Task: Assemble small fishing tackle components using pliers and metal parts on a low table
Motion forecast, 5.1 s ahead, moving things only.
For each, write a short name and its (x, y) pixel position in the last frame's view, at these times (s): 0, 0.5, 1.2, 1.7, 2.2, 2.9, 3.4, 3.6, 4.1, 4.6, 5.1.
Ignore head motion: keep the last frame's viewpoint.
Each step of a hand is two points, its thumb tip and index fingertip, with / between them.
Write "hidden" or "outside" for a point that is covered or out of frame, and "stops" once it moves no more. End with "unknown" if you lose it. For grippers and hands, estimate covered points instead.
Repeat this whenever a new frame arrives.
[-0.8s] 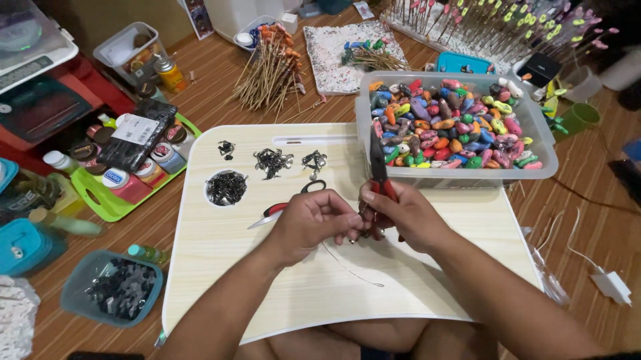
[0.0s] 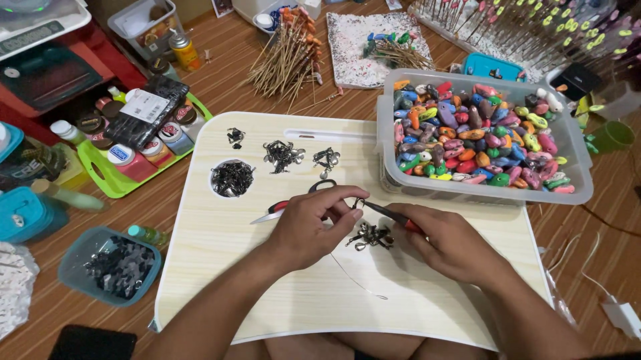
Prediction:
red-and-black needle-nose pliers: (399, 218) (400, 222) (390, 226) (396, 211) (398, 199) (400, 206) (395, 216) (396, 218) (395, 222) (403, 219) (394, 220)
small metal swivel clasp: (358, 203) (357, 208) (352, 210) (324, 170) (333, 167) stops
small metal swivel clasp: hidden hidden hidden hidden hidden hidden hidden (359, 222) (364, 225) (380, 214) (373, 214)
left hand: (355, 216)/(366, 197) (354, 219)/(370, 203) (352, 218)/(365, 209) (321, 179)/(333, 164) (329, 179)/(330, 158) (365, 245)/(359, 236) (369, 219)/(370, 217) (371, 219)/(372, 217) (374, 226)/(373, 221) (377, 213)/(380, 205) (374, 210)/(375, 199)
right hand: (412, 236)/(392, 209) (408, 235)/(389, 212) (388, 242)/(387, 235) (399, 227)/(391, 204) (405, 226)/(404, 220) (395, 221)/(394, 210) (388, 224)/(383, 211) (387, 227)/(385, 206) (394, 231)/(392, 220) (387, 229)/(389, 221) (379, 233)/(382, 224)

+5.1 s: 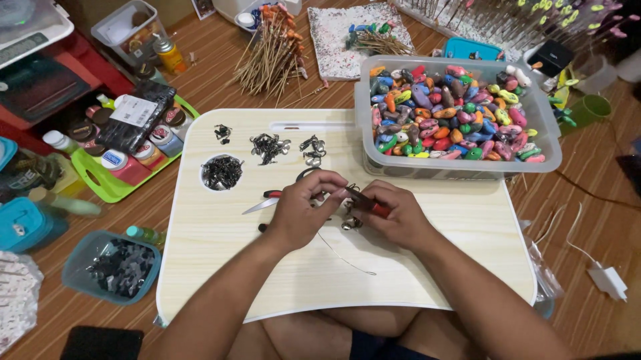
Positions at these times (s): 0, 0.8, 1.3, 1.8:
red-and-black needle-nose pliers: (369, 204) (373, 205) (375, 204) (384, 198)
pliers with curved black-and-red handles: (264, 227) (264, 227) (297, 223) (275, 209)
left hand: (346, 195)/(346, 184) (335, 194)/(337, 184) (311, 223)/(304, 213) (295, 207)/(282, 215)
right hand: (355, 218)/(356, 208) (355, 219)/(359, 210) (358, 203)/(356, 200) (363, 199)/(364, 203)

